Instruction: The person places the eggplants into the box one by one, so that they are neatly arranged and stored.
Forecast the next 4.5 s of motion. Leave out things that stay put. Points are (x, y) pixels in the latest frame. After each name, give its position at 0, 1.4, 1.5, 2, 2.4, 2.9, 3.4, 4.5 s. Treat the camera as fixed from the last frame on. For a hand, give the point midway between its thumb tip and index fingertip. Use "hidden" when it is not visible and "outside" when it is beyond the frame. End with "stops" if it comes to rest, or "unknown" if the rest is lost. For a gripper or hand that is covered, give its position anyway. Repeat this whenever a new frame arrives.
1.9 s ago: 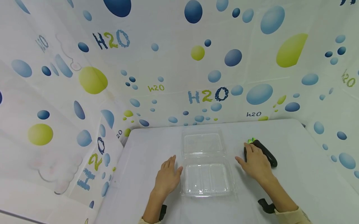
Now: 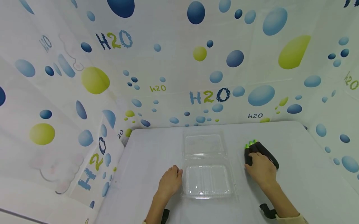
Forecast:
dark purple eggplant with green stem: (249, 157) (245, 160) (245, 160) (246, 159) (246, 158) (245, 156) (244, 154) (241, 152)
right hand: (243, 161) (244, 163) (244, 163) (245, 161) (244, 160) (244, 157) (244, 155) (239, 152)

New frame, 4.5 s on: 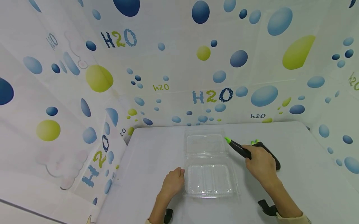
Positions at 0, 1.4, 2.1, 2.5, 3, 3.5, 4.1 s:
dark purple eggplant with green stem: (243, 151) (230, 148) (225, 148) (222, 148) (218, 149) (214, 152) (211, 156)
right hand: (241, 152) (229, 148) (225, 149) (222, 149) (218, 150) (215, 152) (211, 155)

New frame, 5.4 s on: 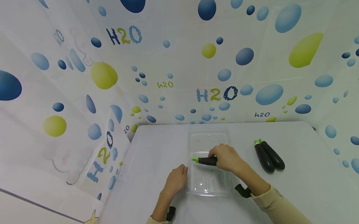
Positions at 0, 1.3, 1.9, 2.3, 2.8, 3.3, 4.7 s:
right hand: (210, 160) (208, 165) (209, 165) (209, 163) (210, 159) (215, 155) (247, 149)

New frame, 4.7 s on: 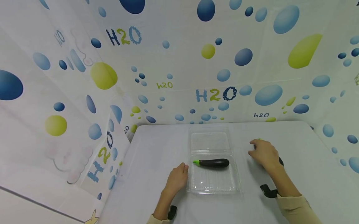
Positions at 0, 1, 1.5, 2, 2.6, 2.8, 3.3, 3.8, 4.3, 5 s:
dark purple eggplant with green stem: (263, 157) (263, 157) (262, 155) (262, 155) (261, 155) (261, 154) (259, 152) (256, 149) (252, 145) (245, 144)
right hand: (246, 148) (255, 152) (257, 153) (257, 154) (257, 154) (257, 153) (254, 151) (251, 148) (248, 145) (241, 143)

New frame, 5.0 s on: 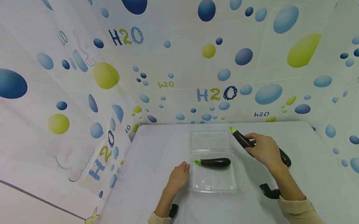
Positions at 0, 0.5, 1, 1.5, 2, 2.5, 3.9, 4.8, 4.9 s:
dark purple eggplant with green stem: (246, 143) (242, 142) (239, 141) (236, 141) (234, 141) (230, 142) (218, 147) (214, 156) (214, 158)
right hand: (241, 143) (238, 142) (235, 142) (232, 142) (230, 142) (226, 142) (215, 147) (212, 155) (211, 156)

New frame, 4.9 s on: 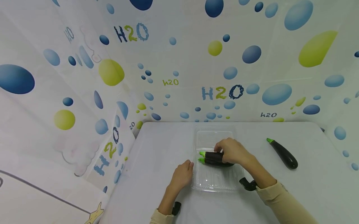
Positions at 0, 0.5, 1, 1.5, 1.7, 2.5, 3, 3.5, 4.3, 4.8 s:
dark purple eggplant with green stem: (218, 157) (216, 161) (216, 164) (216, 166) (216, 167) (215, 169) stops
right hand: (215, 155) (214, 159) (212, 163) (212, 165) (213, 166) (213, 167) (213, 165) (216, 160) (226, 148) (235, 145)

